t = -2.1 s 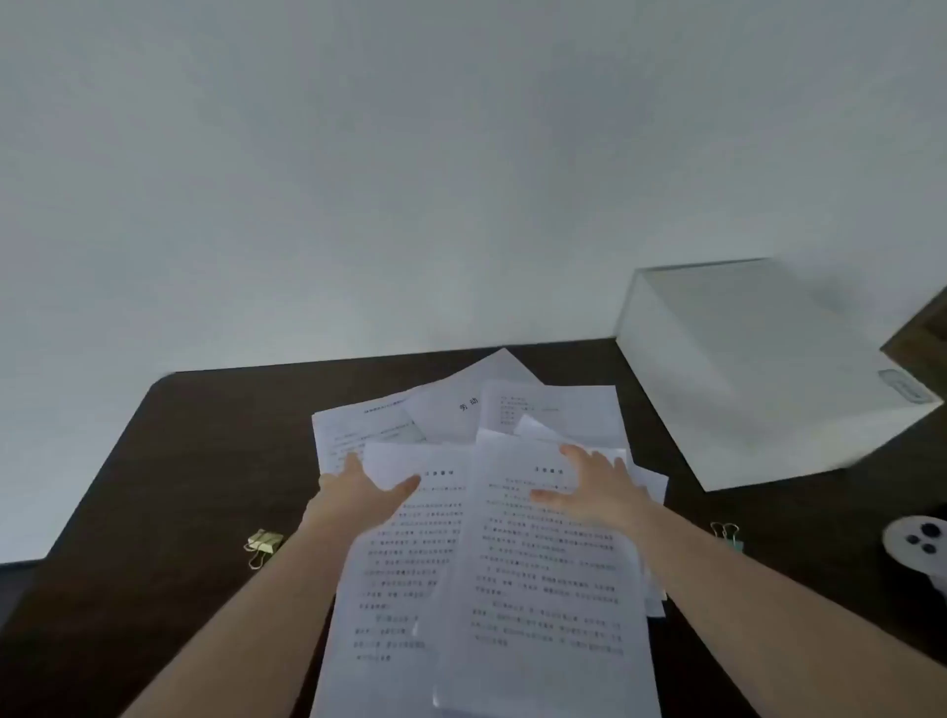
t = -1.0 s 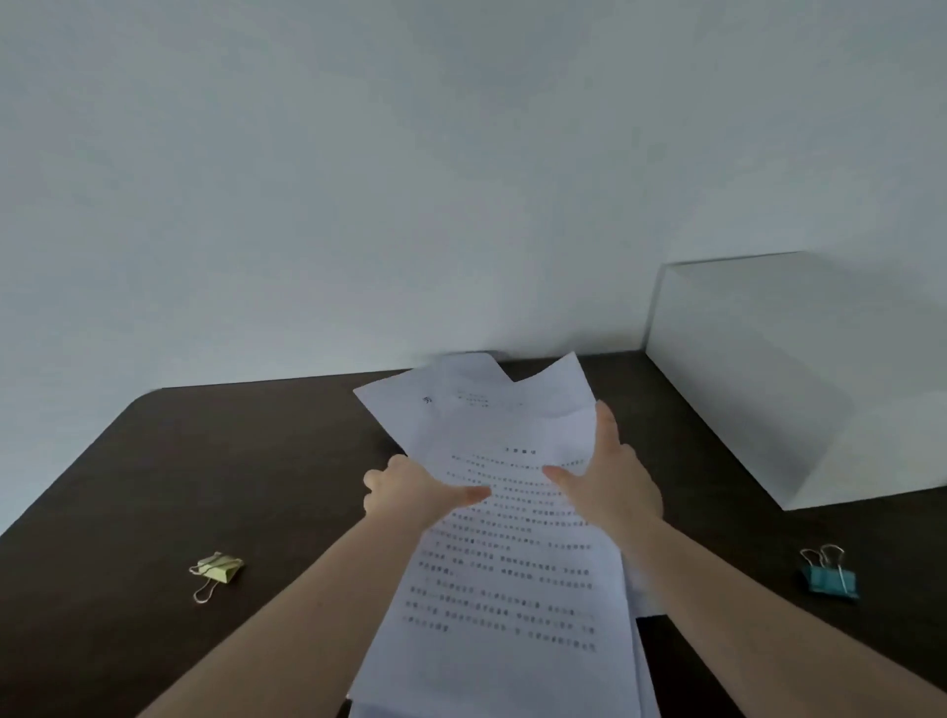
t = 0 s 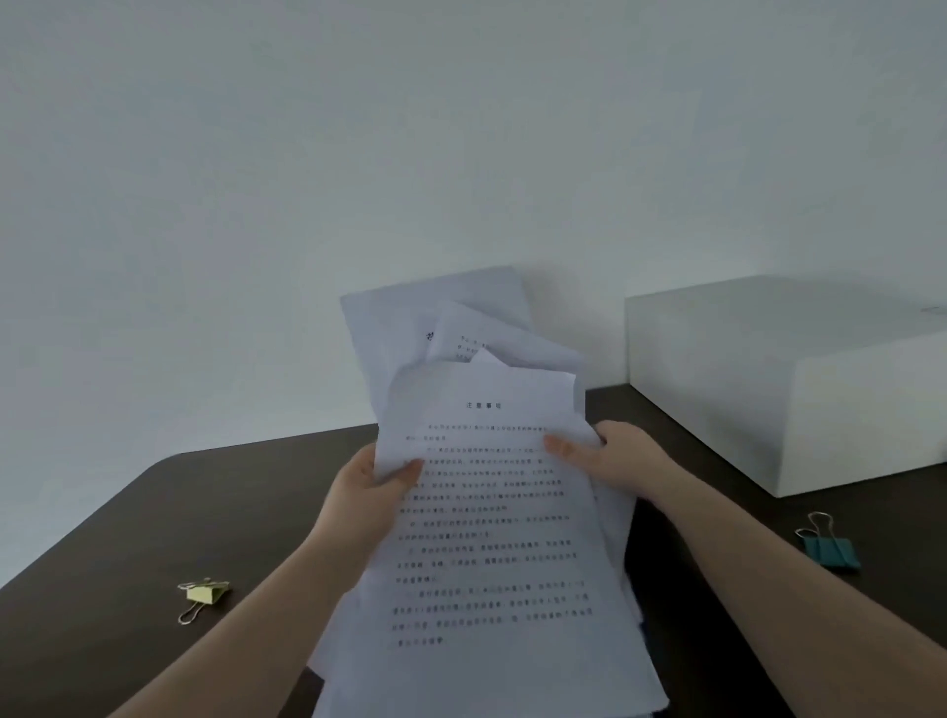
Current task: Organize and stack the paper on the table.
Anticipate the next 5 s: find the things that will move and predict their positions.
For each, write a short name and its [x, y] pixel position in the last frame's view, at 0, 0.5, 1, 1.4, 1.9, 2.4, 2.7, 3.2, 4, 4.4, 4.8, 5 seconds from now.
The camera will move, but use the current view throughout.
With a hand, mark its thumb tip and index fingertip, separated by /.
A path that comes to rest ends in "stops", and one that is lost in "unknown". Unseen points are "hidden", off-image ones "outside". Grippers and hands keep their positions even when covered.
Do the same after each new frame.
stack of printed white paper: [485, 518] [451, 435] [449, 335] [435, 328] [421, 299] [444, 297] [452, 354] [469, 360] [469, 386] [462, 391] [453, 397] [465, 426]
left hand: [421, 460]/[422, 450] [357, 390]/[366, 381] [375, 323]/[380, 313] [345, 321]/[350, 302] [360, 301]/[351, 273] [373, 287]/[373, 260] [385, 343]/[386, 319] [382, 306]/[402, 303] [390, 353]/[395, 350] [335, 279]/[347, 286] [339, 251]/[287, 217] [318, 226]/[321, 237]
right hand: [542, 434]/[580, 457] [517, 396]/[533, 354] [591, 303]/[575, 319] [553, 294]/[555, 264] [511, 337]/[517, 310] [536, 316]/[526, 304] [526, 350]/[521, 325] [534, 351]/[534, 325] [511, 388]/[513, 358] [513, 377]/[511, 347] [502, 384]/[507, 348] [514, 384]/[515, 350]

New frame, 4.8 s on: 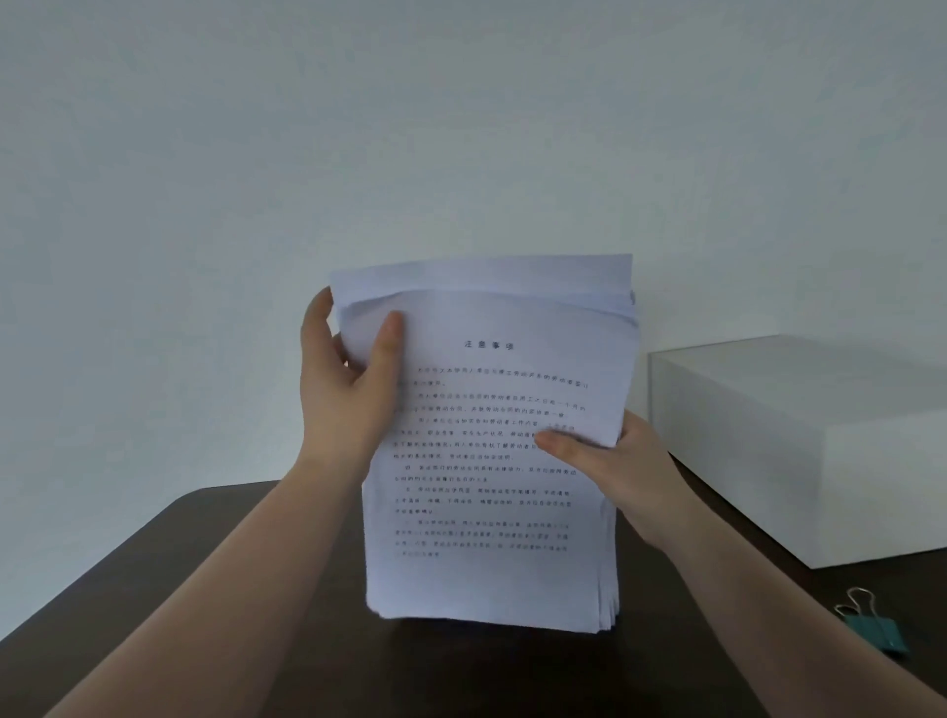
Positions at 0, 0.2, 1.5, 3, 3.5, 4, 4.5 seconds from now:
stack of printed white paper: [488, 452] [500, 482] [484, 456] stops
left hand: [391, 313]/[344, 279] [375, 291]/[373, 298] [404, 416]/[425, 432] [316, 277]/[340, 344] [347, 311]/[351, 322] [332, 302]/[360, 357] [323, 339]/[362, 370]
right hand: [535, 441]/[540, 405] [548, 442]/[547, 406] [530, 423]/[540, 397] [542, 297]/[543, 309] [513, 322]/[537, 305] [543, 289]/[536, 305] [526, 308]/[529, 306]

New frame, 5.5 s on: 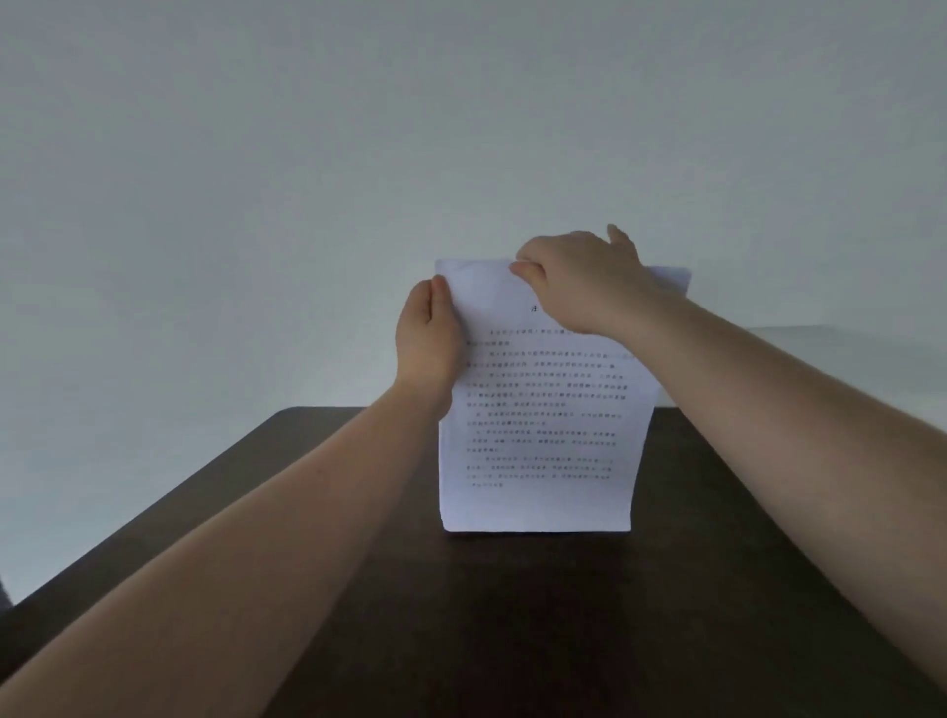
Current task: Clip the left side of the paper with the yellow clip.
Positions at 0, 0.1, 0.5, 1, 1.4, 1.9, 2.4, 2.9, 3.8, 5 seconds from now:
stack of printed white paper: [545, 397] [539, 404] [502, 430] [498, 464] [512, 465] [518, 459] [532, 447] [539, 439] [558, 437] [553, 437]
yellow binder clip: [335, 502] [335, 502] [335, 502] [335, 502] [344, 504] [363, 432] [388, 336] [455, 267] [483, 253] [465, 295]
left hand: [435, 276]/[443, 315] [427, 288]/[434, 325] [397, 336]/[401, 373] [341, 444]/[354, 454] [344, 505]/[346, 488] [357, 491]/[353, 496] [385, 317]/[396, 334] [454, 247]/[453, 262] [483, 227]/[492, 244] [471, 268]/[449, 289]
right hand: [521, 253]/[536, 277] [519, 257]/[521, 278] [471, 307]/[473, 333] [467, 312]/[465, 342] [493, 318]/[478, 335] [512, 312]/[491, 327] [533, 299]/[516, 315] [516, 294]/[516, 314] [528, 275]/[528, 304] [508, 275]/[536, 305]

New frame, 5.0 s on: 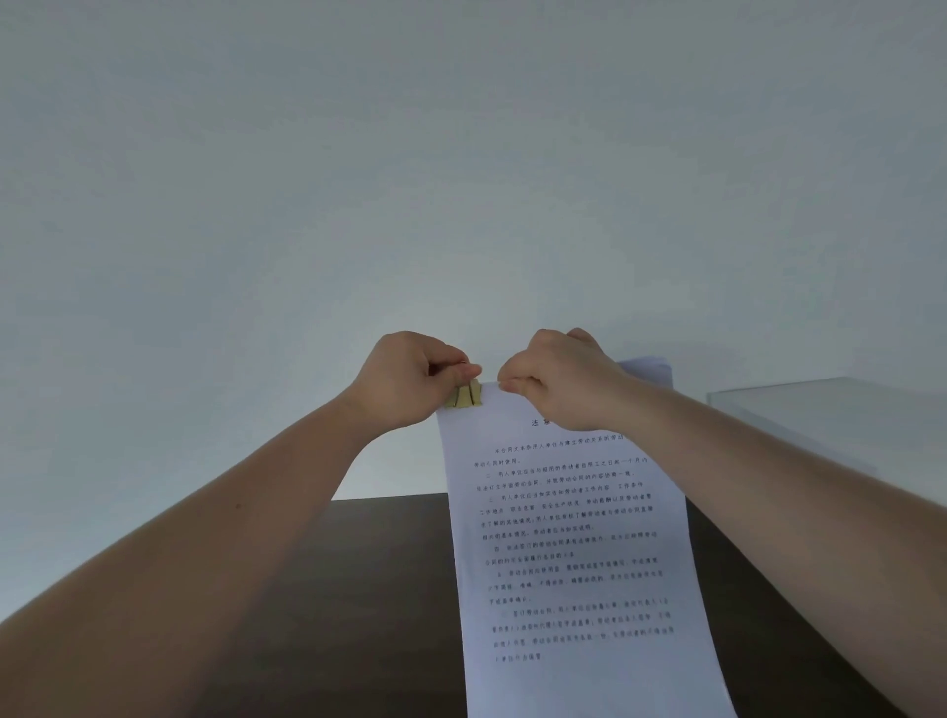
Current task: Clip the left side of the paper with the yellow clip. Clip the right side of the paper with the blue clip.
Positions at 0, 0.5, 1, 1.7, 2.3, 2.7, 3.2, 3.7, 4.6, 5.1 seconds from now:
stack of printed white paper: [571, 540] [571, 527] [562, 524] [573, 534] [550, 525] [527, 518] [537, 522] [580, 545] [640, 647] [630, 660]
yellow binder clip: [465, 394] [464, 384] [459, 386] [465, 387] [456, 380] [425, 382] [411, 395] [452, 424] [526, 478] [517, 485]
blue binder clip: hidden hidden hidden hidden hidden [937, 661] [937, 661] [937, 661] outside [884, 639]
left hand: [470, 364]/[450, 385] [481, 417]/[477, 354] [470, 395]/[479, 384] [477, 387]/[498, 389] [473, 395]/[471, 369] [442, 398]/[447, 390] [539, 360]/[524, 337] [610, 365]/[606, 384] [687, 437]/[661, 460] [680, 449]/[650, 474]
right hand: [507, 367]/[539, 398] [522, 358]/[544, 387] [512, 359]/[536, 388] [524, 362]/[545, 394] [515, 363]/[536, 391] [588, 364]/[596, 381] [600, 357]/[625, 382] [624, 369]/[620, 389] [891, 659]/[895, 618] [855, 602]/[866, 606]

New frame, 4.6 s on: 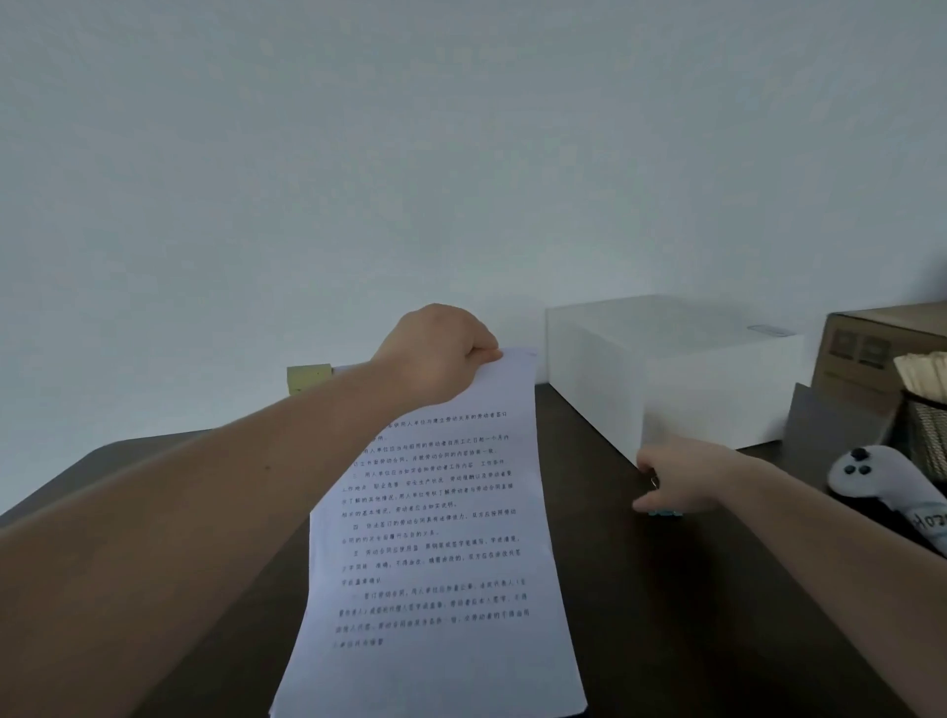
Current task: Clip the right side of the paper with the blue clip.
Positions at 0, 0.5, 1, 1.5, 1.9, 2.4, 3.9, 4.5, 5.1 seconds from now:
stack of printed white paper: [429, 526] [420, 538] [408, 531] [388, 525] [381, 518] [375, 524] [413, 495] [404, 506] [413, 506]
yellow binder clip: [309, 379] [303, 388] [286, 380] [254, 373] [245, 372] [241, 378] [262, 466] [252, 479] [261, 486]
blue binder clip: [666, 512] [627, 492] [511, 281] [472, 326] [462, 322] [457, 356] [420, 317] [422, 333] [416, 308]
left hand: [489, 336]/[456, 357] [483, 348]/[449, 371] [472, 344]/[438, 365] [455, 340]/[457, 352] [450, 342]/[459, 348] [437, 350]/[437, 368] [413, 338]/[433, 335] [440, 298]/[441, 328] [442, 305]/[428, 343]
right hand: [636, 506]/[647, 477] [619, 468]/[626, 471] [522, 270]/[547, 245] [476, 312]/[504, 295] [465, 310]/[502, 286] [457, 347]/[489, 327] [429, 327]/[439, 330] [432, 335]/[453, 352] [422, 331]/[452, 352]

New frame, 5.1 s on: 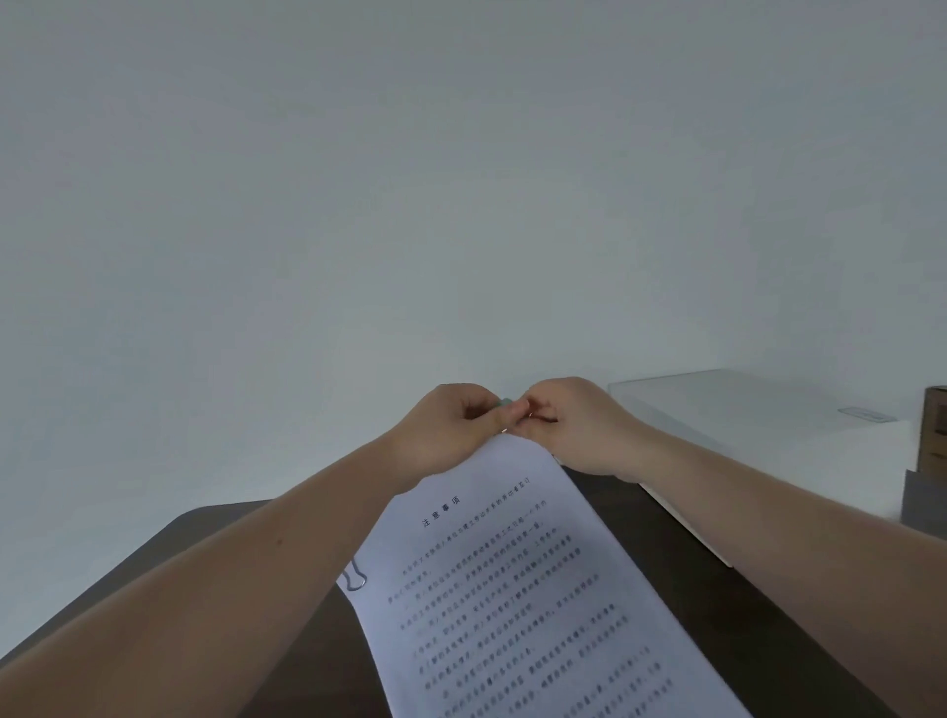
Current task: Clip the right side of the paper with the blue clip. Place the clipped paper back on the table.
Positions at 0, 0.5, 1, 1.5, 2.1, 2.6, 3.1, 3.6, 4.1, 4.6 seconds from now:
stack of printed white paper: [496, 604] [451, 598] [498, 564] [525, 520] [561, 519] [568, 543] [577, 523] [579, 522] stops
yellow binder clip: [351, 574] [371, 501] [388, 439] [403, 386] [477, 403] [490, 467] [517, 463] [517, 467] stops
blue binder clip: [506, 406] [507, 403] [527, 382] [576, 348] [601, 378] [586, 468] [605, 459] stops
left hand: [523, 396]/[507, 431] [521, 407]/[502, 430] [447, 367]/[419, 331] [436, 440]/[448, 439] [490, 508]/[499, 516] [499, 524]/[499, 536] [521, 506]/[526, 518] [520, 518]/[532, 500] [532, 519]/[515, 500] [534, 547]/[520, 539]
right hand: [503, 421]/[530, 440] [497, 446]/[501, 441] [539, 406]/[535, 409] [576, 372]/[579, 373] [604, 463]/[593, 460] [626, 513]/[634, 485] [627, 505]/[630, 508] [635, 512]/[646, 523] [656, 514]/[652, 524] [661, 506]/[661, 522]

